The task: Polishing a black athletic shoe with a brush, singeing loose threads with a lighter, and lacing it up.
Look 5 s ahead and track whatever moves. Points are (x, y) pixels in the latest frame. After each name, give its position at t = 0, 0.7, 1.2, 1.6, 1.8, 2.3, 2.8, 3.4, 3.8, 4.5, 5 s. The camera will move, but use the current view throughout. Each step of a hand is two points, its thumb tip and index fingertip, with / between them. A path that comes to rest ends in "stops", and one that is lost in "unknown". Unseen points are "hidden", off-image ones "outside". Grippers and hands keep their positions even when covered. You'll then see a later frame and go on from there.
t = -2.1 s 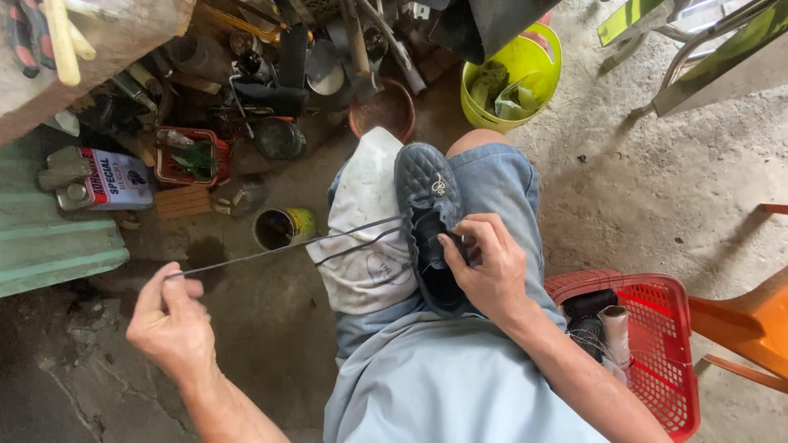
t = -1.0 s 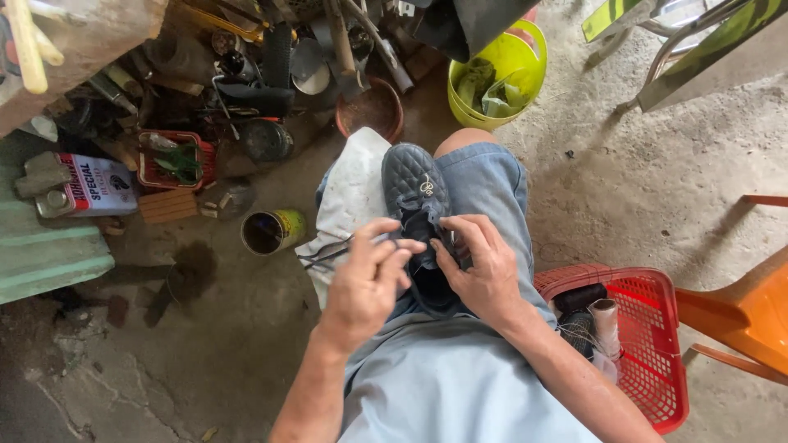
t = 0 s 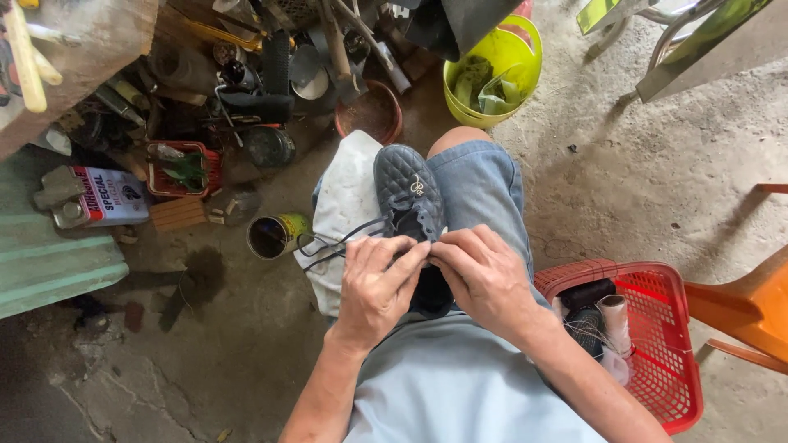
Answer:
black shoelace: (335, 244) (324, 250) (327, 250) (326, 250) (327, 249) (326, 253) (530, 206) (474, 229) (478, 227) (472, 225) (469, 225)
left hand: (423, 255)/(431, 245) (409, 226)/(407, 229) (413, 222)/(412, 222) (416, 221)/(415, 219) (419, 217)/(417, 216) (420, 224)/(409, 208) (391, 243)/(375, 235) (378, 249)/(382, 242) (371, 250)/(379, 248) (386, 253)/(386, 249) (397, 261)/(389, 249)
right hand: (437, 252)/(427, 247) (434, 246)/(432, 216) (437, 244)/(431, 216) (436, 244)/(429, 216) (438, 243)/(430, 216) (436, 203)/(432, 195) outside (405, 263)/(392, 263) (397, 248)/(403, 226) (397, 248)/(395, 231) (400, 240)/(387, 230)

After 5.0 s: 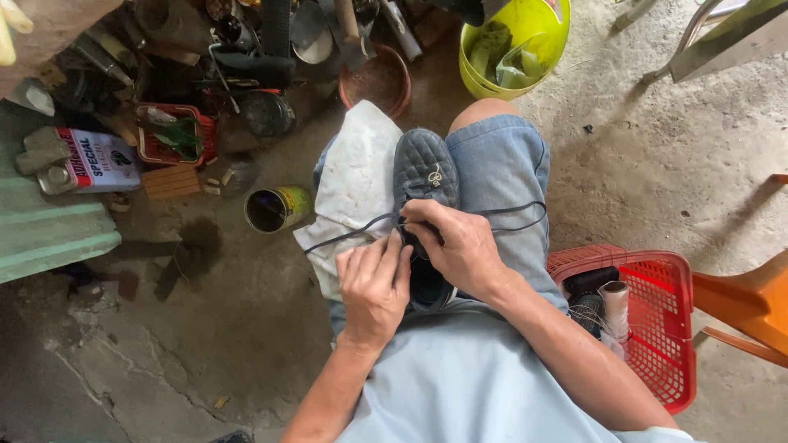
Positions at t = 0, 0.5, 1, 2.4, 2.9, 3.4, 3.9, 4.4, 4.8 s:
black shoelace: (489, 212) (489, 208) (495, 208) (484, 209) (474, 209) (388, 218) (356, 220) (360, 235) (377, 232)
left hand: (410, 247)/(402, 234) (407, 248)/(401, 234) (403, 244)/(391, 231) (405, 249)/(405, 238) (378, 239)/(385, 228) (382, 230)/(386, 229) (187, 267)/(187, 287) (289, 251)/(293, 239) (362, 243)/(365, 241)
right hand: (413, 224)/(401, 213) (411, 218)/(394, 210) (409, 227)/(405, 201) (412, 220)/(400, 213) (409, 229)/(397, 206) (408, 255)/(416, 212) (420, 245)/(451, 218) (437, 239)/(447, 233) (445, 234)/(453, 227)

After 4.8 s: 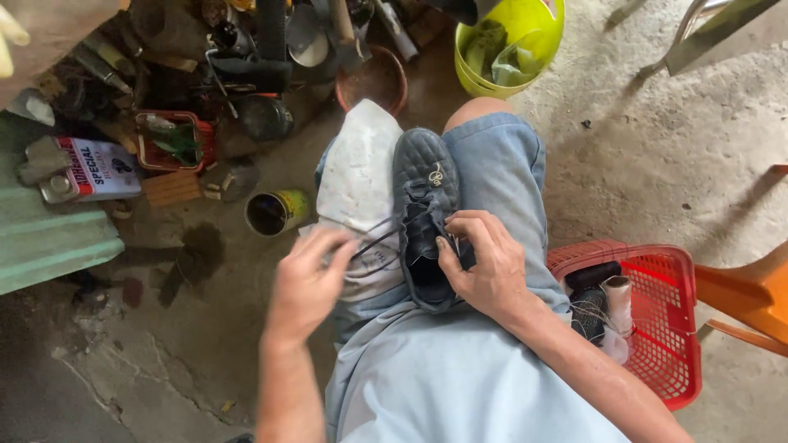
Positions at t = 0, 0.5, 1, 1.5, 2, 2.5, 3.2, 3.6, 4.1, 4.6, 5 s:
black shoelace: (373, 235) (316, 248) (335, 224) (348, 225) (333, 227) (332, 228) (328, 228) (326, 226) (326, 229) (331, 230) (333, 224)
left hand: (358, 246)/(361, 244) (103, 324)/(109, 313) (210, 283)/(198, 274) (397, 253)/(406, 238) (427, 235)/(426, 230) (428, 230)/(425, 229) (421, 239)/(421, 236) (423, 234)/(424, 231) (430, 232)/(427, 229) stops
right hand: (441, 235)/(448, 228) (444, 239)/(450, 231) (432, 247)/(443, 233) (432, 251)/(439, 231) (453, 236)/(450, 218) (450, 238)/(450, 224) (441, 248)/(440, 241) (451, 242)/(449, 222) (459, 236)/(448, 219) stops

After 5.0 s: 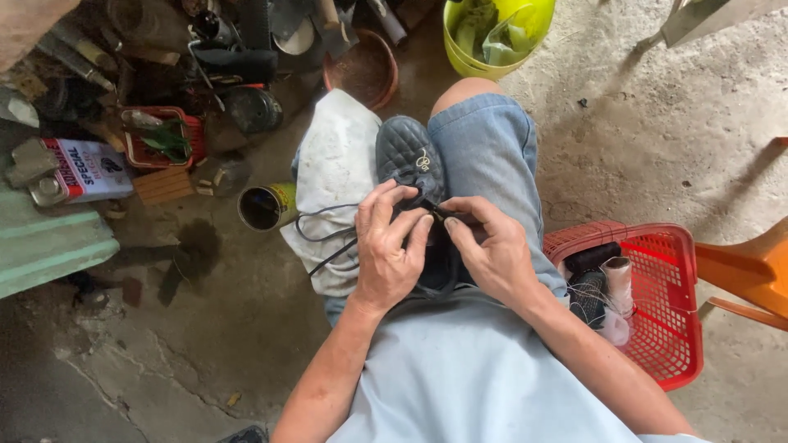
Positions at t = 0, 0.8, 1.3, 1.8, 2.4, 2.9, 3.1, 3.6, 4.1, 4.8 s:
black shoelace: (325, 214) (326, 217) (331, 216) (329, 217) (338, 205) (338, 202) (336, 203) (332, 204) stops
left hand: (429, 214)/(427, 214) (426, 211)/(425, 213) (433, 211)/(434, 209) (411, 213)/(417, 212) (418, 210)/(422, 210) (421, 206)/(425, 205) (425, 205)/(428, 204) (424, 204)/(426, 200) (434, 212)/(437, 209) (421, 211)/(423, 209)
right hand: (453, 219)/(447, 203) (465, 207)/(450, 197) (458, 213)/(449, 199) (429, 242)/(426, 224) (442, 235)/(433, 221) (451, 228)/(443, 208) (448, 226)/(437, 209) (446, 226)/(442, 203) (452, 213)/(441, 202) (447, 223)/(442, 207)

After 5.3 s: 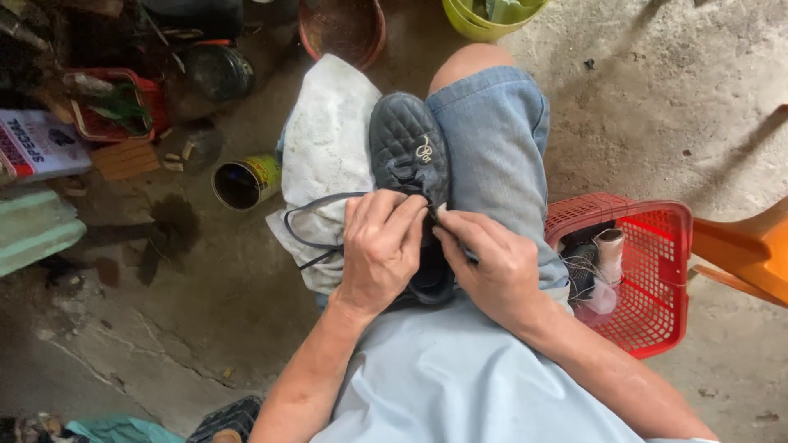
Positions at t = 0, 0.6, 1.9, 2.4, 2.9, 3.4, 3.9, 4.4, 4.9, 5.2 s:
black shoelace: (315, 203) (320, 203) (326, 190) (465, 191) (504, 201) (490, 205) stops
left hand: (423, 206)/(426, 202) (415, 213)/(418, 207) (420, 205)/(428, 198) (414, 222)/(382, 190) (396, 230)/(377, 233) (374, 240)/(381, 230) (371, 242)/(377, 234) (378, 246)/(380, 235) (393, 251)/(388, 236) (370, 239)/(380, 227)
right hand: (443, 227)/(435, 211) (447, 229)/(432, 218) (452, 217)/(447, 193) (531, 166)/(520, 162) (727, 159)/(727, 169) (427, 246)/(408, 237) (397, 235)/(405, 218) (400, 234)/(411, 219) (401, 234)/(415, 222) (398, 235)/(408, 224)

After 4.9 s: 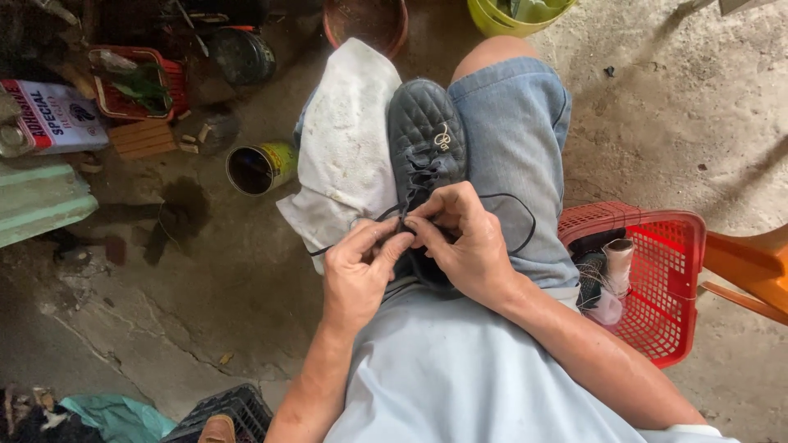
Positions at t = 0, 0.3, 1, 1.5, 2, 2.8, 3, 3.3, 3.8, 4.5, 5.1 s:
black shoelace: (506, 196) (504, 196) (499, 197) (346, 236) (374, 226) (349, 217) (342, 217) (355, 226) (367, 224) (354, 241) (438, 174)
left hand: (406, 236)/(401, 221) (384, 222)/(395, 211) (394, 222)/(399, 209) (149, 266)/(159, 261) (355, 241)/(350, 219) (171, 251)/(174, 238) (121, 264)/(105, 250) (217, 264)/(182, 228) (448, 225)/(452, 223) (458, 198)/(458, 192) (444, 207)/(450, 203)
right hand: (415, 220)/(430, 208) (412, 220)/(423, 210) (431, 228)/(433, 202) (447, 230)/(465, 193) (467, 218)/(465, 196) (476, 231)/(469, 218) (471, 227)/(462, 210) (469, 220)/(458, 205) (476, 214)/(467, 198) (470, 222)/(466, 197) (474, 220)/(468, 198)

